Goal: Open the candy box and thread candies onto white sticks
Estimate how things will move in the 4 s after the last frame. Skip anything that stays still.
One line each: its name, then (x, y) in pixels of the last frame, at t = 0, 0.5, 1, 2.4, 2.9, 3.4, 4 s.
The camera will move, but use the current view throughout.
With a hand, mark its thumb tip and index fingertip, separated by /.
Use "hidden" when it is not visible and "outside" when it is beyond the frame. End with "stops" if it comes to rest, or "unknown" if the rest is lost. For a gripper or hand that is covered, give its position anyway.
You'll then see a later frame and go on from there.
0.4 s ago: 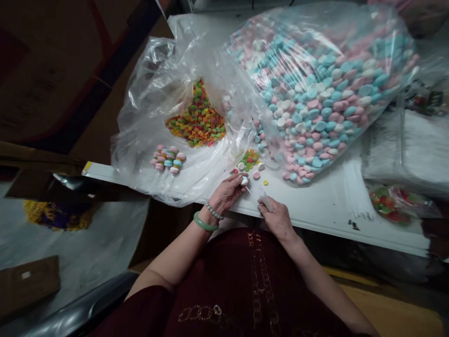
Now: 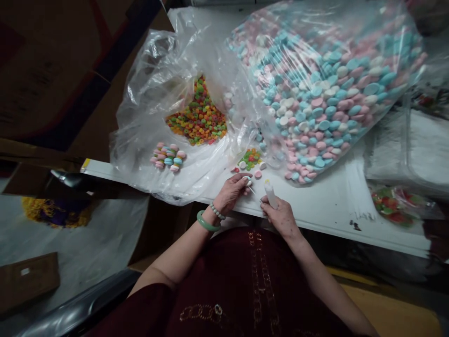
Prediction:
bundle of white sticks: (271, 195) (270, 195) (270, 195) (287, 192) (283, 194) (269, 198) (267, 197)
white stick with threaded candies: (249, 184) (251, 185) (255, 188) (272, 191) (269, 192) (256, 196) (257, 196)
left hand: (251, 178)/(252, 176) (251, 175)/(253, 180) (254, 183)/(258, 186) (246, 181)/(246, 186) (245, 189)/(249, 185) (252, 180)/(250, 188) (258, 187)/(252, 194)
right hand: (262, 204)/(261, 203) (262, 203)/(261, 202) (263, 201)/(263, 204) (274, 198)/(277, 197) (270, 199)/(272, 199) (262, 204)/(261, 206) (261, 201)/(261, 204)

